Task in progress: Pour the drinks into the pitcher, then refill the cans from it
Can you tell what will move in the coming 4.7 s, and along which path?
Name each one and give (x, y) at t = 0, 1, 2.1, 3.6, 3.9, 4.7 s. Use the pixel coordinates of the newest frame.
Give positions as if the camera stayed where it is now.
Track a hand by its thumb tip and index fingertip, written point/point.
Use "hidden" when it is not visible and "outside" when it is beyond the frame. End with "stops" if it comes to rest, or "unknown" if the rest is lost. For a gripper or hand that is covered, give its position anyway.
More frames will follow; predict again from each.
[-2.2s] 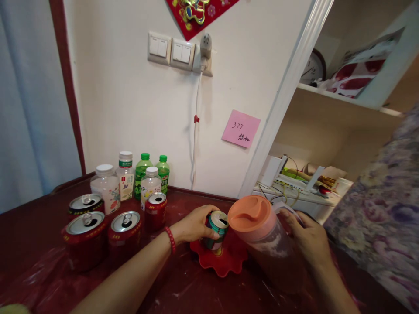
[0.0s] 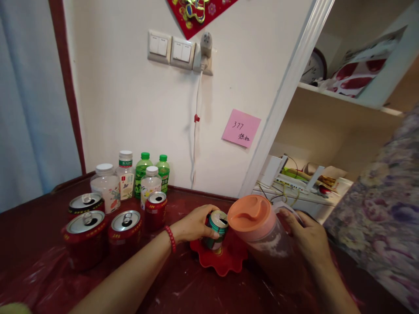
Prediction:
clear pitcher with orange lid: (267, 242) (267, 243) (267, 243) (266, 242) (265, 243) (290, 243)
right hand: (281, 210)/(284, 220) (281, 210)/(286, 223) (280, 210)/(282, 218) (279, 210)/(282, 220) (281, 210)/(287, 224) (326, 220)/(309, 221)

